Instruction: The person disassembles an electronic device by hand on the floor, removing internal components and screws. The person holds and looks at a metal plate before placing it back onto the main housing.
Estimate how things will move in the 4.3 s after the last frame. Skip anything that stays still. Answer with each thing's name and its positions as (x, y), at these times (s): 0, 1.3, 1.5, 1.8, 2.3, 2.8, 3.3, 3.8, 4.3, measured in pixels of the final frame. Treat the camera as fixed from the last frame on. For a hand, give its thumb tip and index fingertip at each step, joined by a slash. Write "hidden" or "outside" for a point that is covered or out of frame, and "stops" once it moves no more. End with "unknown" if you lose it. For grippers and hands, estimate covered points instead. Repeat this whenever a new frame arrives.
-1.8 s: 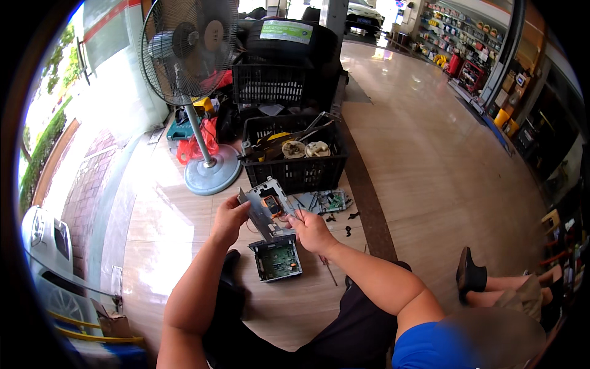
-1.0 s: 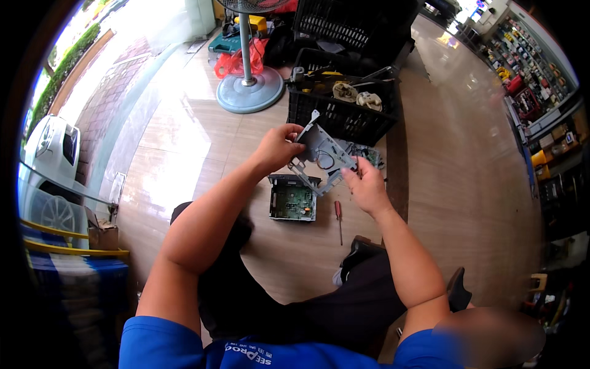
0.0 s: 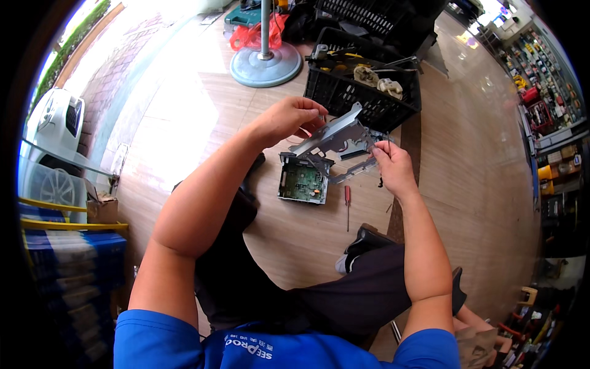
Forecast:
silver metal bracket frame with cutouts: (334, 148) (353, 145) (339, 136) (318, 139) (302, 177) stops
small green-handled screwdriver: (389, 149) (405, 143) (401, 143) (398, 135) (376, 139) (367, 151) (370, 150) (368, 150) (365, 150)
left hand: (317, 110)/(326, 115) (329, 181)/(349, 145) (320, 166)/(340, 128) (306, 165)/(319, 135) (285, 198)/(297, 177) (289, 197)/(299, 176) stops
right hand: (374, 148)/(370, 149) (389, 142)/(386, 132) (385, 142)/(381, 137) (383, 139)/(382, 135) (373, 146)/(373, 140) (370, 157)/(370, 155) (376, 158)/(375, 155) (372, 158)/(371, 155) (369, 157)/(368, 154)

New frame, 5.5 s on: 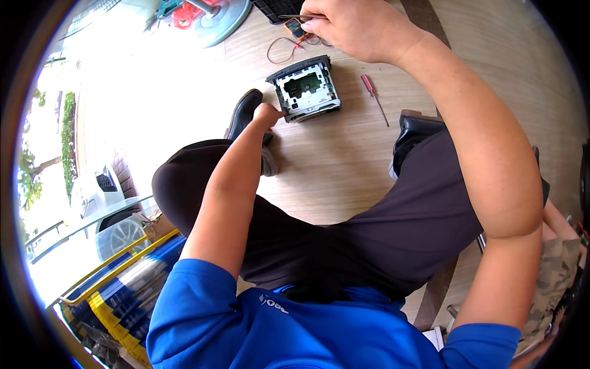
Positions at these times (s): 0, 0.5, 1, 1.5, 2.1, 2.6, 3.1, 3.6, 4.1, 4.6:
small green-handled screwdriver: (302, 17) (299, 20) (293, 21) (298, 21) (300, 24) outside outside outside (385, 23) (366, 67)
left hand: (285, 114)/(278, 117) (286, 115)/(278, 116) (297, 119)/(288, 94) (301, 115)/(289, 93) (303, 113)/(289, 95) (297, 113)/(284, 113) (297, 113)/(284, 101) (293, 111)/(275, 101) (255, 42)/(250, 5) (243, 67)/(239, 42)
right hand: (306, 22)/(315, 21) (303, 24)/(312, 23) (301, 24)/(308, 23) (302, 25)/(310, 23) (302, 29)/(306, 26) (311, 1)/outside outside outside (380, 32)/(382, 37) (359, 54)/(359, 57)

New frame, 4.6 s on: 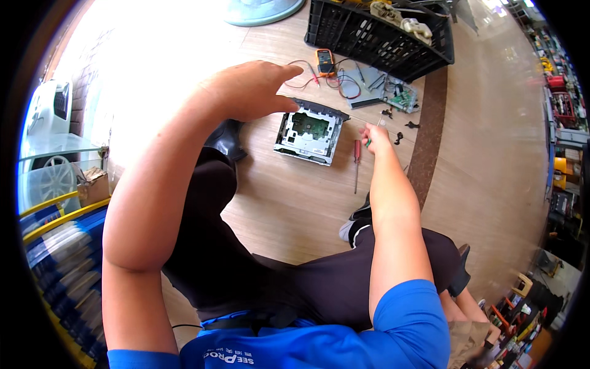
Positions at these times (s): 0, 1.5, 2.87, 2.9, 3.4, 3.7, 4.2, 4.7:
small green-handled screwdriver: (367, 132) (350, 108) (468, 80) (464, 78) (477, 92) (472, 102) (465, 116) (458, 129)
gray metal cover plate with black strip: (362, 86) (374, 85) (400, 101) (395, 105) (336, 94) (358, 107) (397, 98) (393, 107)
left hand: (293, 103)/(302, 68) (307, 144)/(324, 102) (342, 81)/(347, 39) (346, 84)/(352, 46) (308, 80)/(304, 76) (314, 83)/(311, 79) (341, 74)/(351, 64) (331, 75)/(357, 70)
right hand: (369, 118)/(366, 120) (354, 107)/(363, 95) (460, 85)/(454, 70) (454, 85)/(447, 69) (460, 88)/(460, 81) (469, 96)/(470, 90) (459, 85)/(446, 80) (443, 91)/(430, 98)

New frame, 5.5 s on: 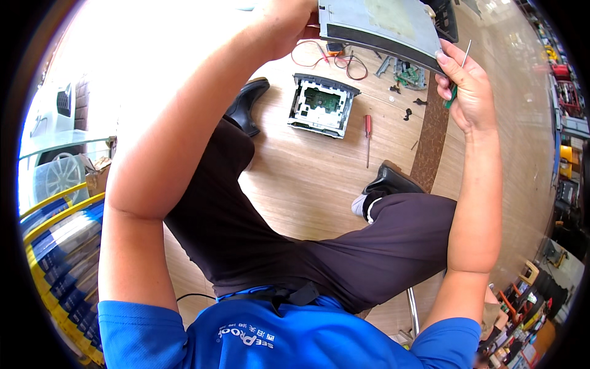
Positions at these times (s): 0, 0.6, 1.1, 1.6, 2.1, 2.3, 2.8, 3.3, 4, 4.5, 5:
small green-handled screwdriver: (456, 81) (442, 79) (440, 78) (440, 71) (438, 65) (438, 65) (441, 68) (454, 69) (451, 71) (439, 74) (443, 76)
gray metal cover plate with black strip: (380, 24) (369, 32) (369, 31) (371, 34) (370, 34) (370, 34) (371, 32) (381, 32) (372, 33) (356, 27) (367, 25)
left hand: (333, 2)/outside (312, 4)/(319, 4) (312, 7)/(318, 6) (319, 8)/(323, 11) (321, 10)/(324, 13) (318, 10)/(324, 12) (319, 2)/(324, 4) outside/(321, 7) outside outside (322, 4)/(328, 0)
right hand: (440, 57)/(436, 43) (420, 59)/(422, 59) (420, 60)/(419, 63) (420, 60)/(419, 62) (420, 60)/(418, 63) (421, 59)/(418, 62) (422, 59)/(419, 62) (433, 52)/(431, 55) (432, 52)/(428, 47) (416, 58)/(411, 39) (423, 56)/(417, 46)

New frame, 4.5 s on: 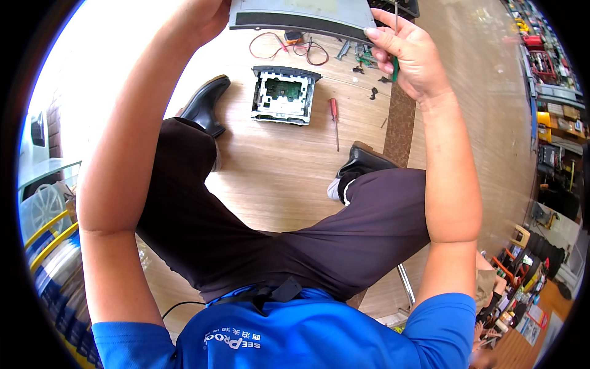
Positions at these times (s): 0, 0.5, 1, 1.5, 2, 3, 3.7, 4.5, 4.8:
small green-handled screwdriver: (395, 44) (400, 47) (398, 49) (382, 44) (374, 43) hidden (313, 114) stops
gray metal cover plate with black strip: (304, 9) (316, 7) (315, 17) (313, 18) (309, 20) (294, 108) (292, 97) stops
left hand: outside outside (274, 0)/(274, 6) (273, 7)/(266, 13) (270, 9)/(262, 13) (270, 114)/(260, 109) (270, 101)/(260, 85) (266, 100)/(259, 84) (264, 98)/(259, 84)
right hand: (369, 31)/(363, 14) (377, 29)/(371, 21) (367, 42)/(370, 27) (352, 61)/(367, 28) (346, 65)/(367, 24) (308, 135)/(318, 122) (306, 128)/(323, 105) (303, 128)/(323, 98) (302, 129)/(323, 98)

